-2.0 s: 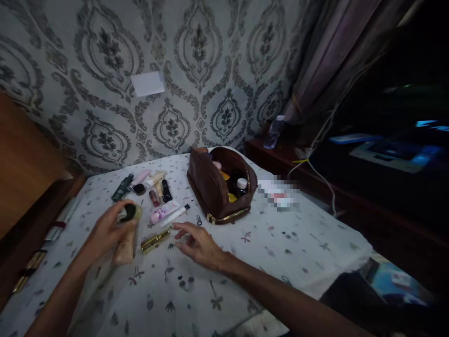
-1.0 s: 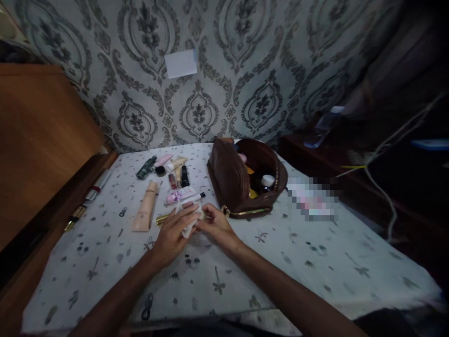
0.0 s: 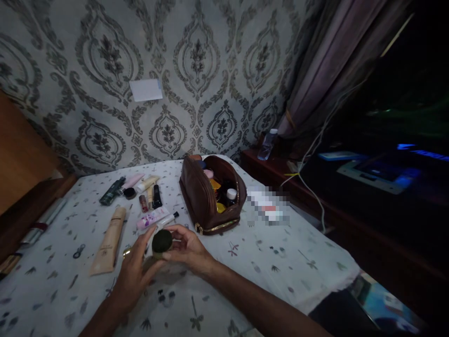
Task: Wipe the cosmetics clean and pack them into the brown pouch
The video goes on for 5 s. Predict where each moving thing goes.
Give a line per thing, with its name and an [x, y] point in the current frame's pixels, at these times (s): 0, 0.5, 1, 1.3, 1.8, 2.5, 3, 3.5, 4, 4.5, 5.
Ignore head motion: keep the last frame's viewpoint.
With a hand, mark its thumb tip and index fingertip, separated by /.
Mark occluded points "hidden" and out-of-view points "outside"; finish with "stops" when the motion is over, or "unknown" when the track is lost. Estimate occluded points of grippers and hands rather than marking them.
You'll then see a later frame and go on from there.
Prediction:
small jar with dark green lid: [162, 242] [170, 239] [167, 242] [165, 243] [170, 233] [162, 244] [172, 232] [162, 248] [170, 229] [169, 238] [176, 245]
white wipe: [149, 245] [156, 250] [157, 246] [152, 241] [151, 251] [147, 246] [157, 253] [147, 247] [153, 250] [150, 249] [163, 251]
left hand: [160, 254]/[153, 227] [155, 256]/[161, 236] [165, 255]/[161, 226] [166, 253]/[158, 223] [158, 252]/[156, 241] [151, 245]/[158, 230] [161, 252]/[158, 242] [146, 253]/[154, 238] [147, 257]/[160, 242] [144, 256]/[154, 238] [160, 265]/[171, 248]
right hand: [162, 260]/[164, 233] [165, 255]/[171, 233] [161, 261]/[161, 233] [158, 258]/[162, 231] [163, 246]/[169, 224] [159, 262]/[161, 231] [165, 244]/[174, 229] [158, 260]/[159, 238] [167, 242]/[173, 227] [163, 251]/[169, 234] [166, 257]/[166, 246]

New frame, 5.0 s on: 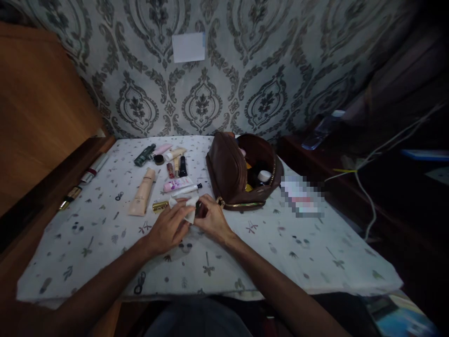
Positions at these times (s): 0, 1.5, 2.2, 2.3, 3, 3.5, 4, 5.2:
small jar with dark green lid: [199, 210] [264, 165] [254, 176] stops
white wipe: [189, 211] [186, 224] [186, 228] [186, 228] [173, 206] [139, 190] [121, 180] hidden
left hand: [186, 220]/[196, 210] [190, 216]/[184, 224] [190, 221]/[184, 226] [190, 221]/[184, 226] [172, 198]/[171, 205] [145, 184]/[146, 187] [125, 177]/[125, 178] [142, 157]/[137, 161]
right hand: [190, 217]/[191, 208] [258, 172]/[256, 155] [250, 188]/[249, 171] [253, 187]/[248, 169] [205, 219]/[202, 214] [185, 200]/[185, 182] [184, 197]/[185, 180] [189, 194]/[183, 186]

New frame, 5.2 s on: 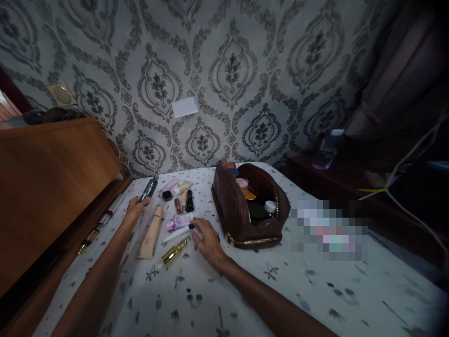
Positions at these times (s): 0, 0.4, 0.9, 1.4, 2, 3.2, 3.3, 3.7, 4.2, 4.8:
white wipe: hidden hidden [176, 216] [166, 222] [182, 226] [191, 238] [194, 242] [195, 248] [194, 245] [181, 212]
green translucent bottle: [148, 190] [188, 228] [192, 252] [186, 244] [193, 238] [200, 236] [205, 231] [206, 237] [201, 239] [208, 225]
left hand: [150, 197]/[146, 201] [186, 248]/[183, 232] [185, 237]/[192, 220] [170, 217]/[179, 220] [189, 235]/[186, 220] [193, 249]/[196, 233] [196, 253]/[197, 240] [206, 263]/[197, 243] [203, 253]/[199, 241] [187, 206]/[186, 213]
right hand: [194, 232]/[188, 223] [188, 229]/[184, 225] [185, 245]/[189, 245] [182, 255]/[183, 243] [188, 242]/[191, 231] [199, 229]/[199, 219] [202, 227]/[202, 214] [203, 223]/[205, 217] [199, 234]/[195, 223] [210, 222]/[208, 210]

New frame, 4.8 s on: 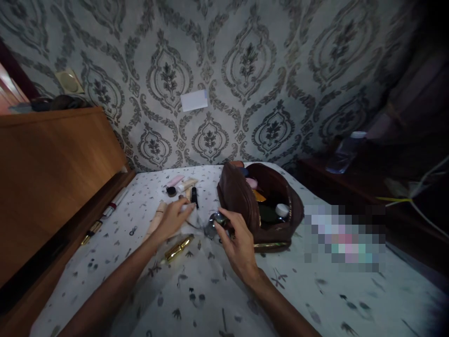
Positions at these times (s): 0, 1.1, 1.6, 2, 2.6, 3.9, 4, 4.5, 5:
white wipe: [186, 210] [176, 195] [213, 256] [259, 269] [250, 242] [216, 226] [213, 224] [213, 227] [217, 268]
pale yellow tube with white cap: [187, 185] [185, 185] [241, 244] [266, 263] [268, 260] [231, 256] [231, 253] [226, 258] [201, 233]
left hand: [193, 204]/[191, 211] [190, 192]/[186, 188] [224, 258]/[221, 238] [252, 264]/[258, 250] [254, 268]/[261, 245] unknown
right hand: [217, 223]/[216, 210] [221, 225]/[218, 211] [266, 248]/[253, 238] [280, 273]/[259, 261] [309, 263]/[287, 239] [257, 252]/[221, 258] [253, 252]/[223, 258] [243, 256]/[217, 258] [216, 241]/[197, 243]

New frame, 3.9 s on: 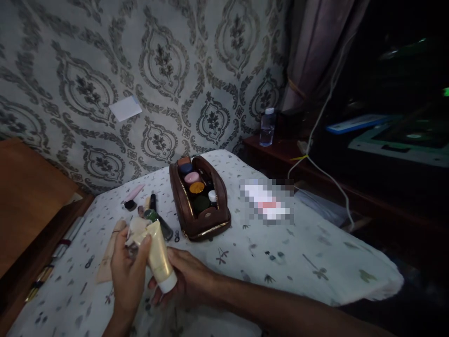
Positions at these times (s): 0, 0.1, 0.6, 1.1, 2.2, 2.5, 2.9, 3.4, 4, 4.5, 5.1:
white wipe: [139, 234] [135, 233] [133, 237] [142, 274] hidden hidden [122, 292] [113, 290] [122, 294] [130, 298] [114, 288]
pale yellow tube with white cap: [159, 256] [161, 254] [150, 264] [138, 245] [132, 292] [129, 298] [130, 294] [129, 290] [127, 293] [132, 300] [123, 303]
right hand: [169, 247]/[150, 262] [168, 247]/[155, 261] [154, 256]/[147, 263] [148, 247]/[140, 253] [149, 293]/[146, 287] [144, 300]/[135, 301] [147, 291]/[148, 288] [147, 298]/[140, 284] [146, 294]/[144, 285] [144, 299]/[140, 282] [145, 300]/[138, 292]

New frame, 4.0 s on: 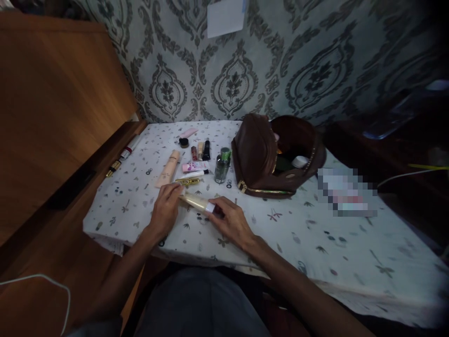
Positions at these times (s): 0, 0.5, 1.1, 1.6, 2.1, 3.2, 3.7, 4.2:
white wipe: [192, 202] [203, 207] [188, 196] [175, 199] [210, 204] [213, 219] [233, 223] [268, 226]
pale yellow tube with white cap: [197, 203] [204, 209] [195, 208] [189, 210] [192, 201] [226, 197] [242, 202] [286, 192]
left hand: [177, 196]/[187, 187] [197, 210]/[209, 201] [182, 201]/[193, 195] [170, 199]/[177, 197] [199, 215]/[211, 203] [209, 212]/[216, 193] [225, 204]/[221, 189] [265, 188]/[247, 178]
right hand: [208, 211]/[206, 205] [207, 213]/[204, 201] [206, 214]/[201, 207] [208, 216]/[198, 209] [211, 203]/[209, 203] [221, 201]/[215, 200] [247, 208]/[244, 188] [360, 204]/[332, 185]

